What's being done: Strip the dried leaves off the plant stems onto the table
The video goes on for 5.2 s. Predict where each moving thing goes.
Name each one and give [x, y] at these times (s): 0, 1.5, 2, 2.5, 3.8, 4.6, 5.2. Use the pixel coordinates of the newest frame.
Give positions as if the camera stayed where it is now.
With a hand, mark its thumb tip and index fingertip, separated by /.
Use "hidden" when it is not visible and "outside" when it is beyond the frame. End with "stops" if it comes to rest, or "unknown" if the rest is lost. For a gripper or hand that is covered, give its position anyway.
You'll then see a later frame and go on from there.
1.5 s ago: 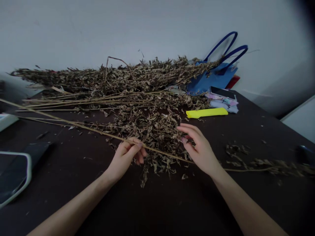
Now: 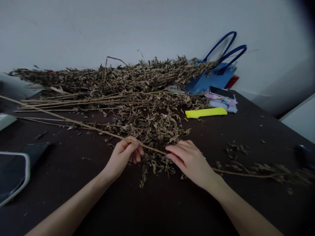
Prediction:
long dried plant stem with leafy tip: [157, 150] [139, 133] [144, 135] [145, 139] [139, 138] [134, 134] [136, 138]
left hand: [139, 142]/[139, 148] [125, 130]/[125, 132] [130, 132]/[133, 131] [139, 140]/[141, 139] [135, 137]/[136, 139] [129, 132]/[130, 133] [139, 140]/[140, 139]
right hand: [170, 154]/[166, 152] [178, 147]/[173, 133] [179, 144]/[172, 139] [175, 146]/[170, 139] [189, 140]/[182, 134] [181, 147]/[179, 148] [176, 150]/[173, 151]

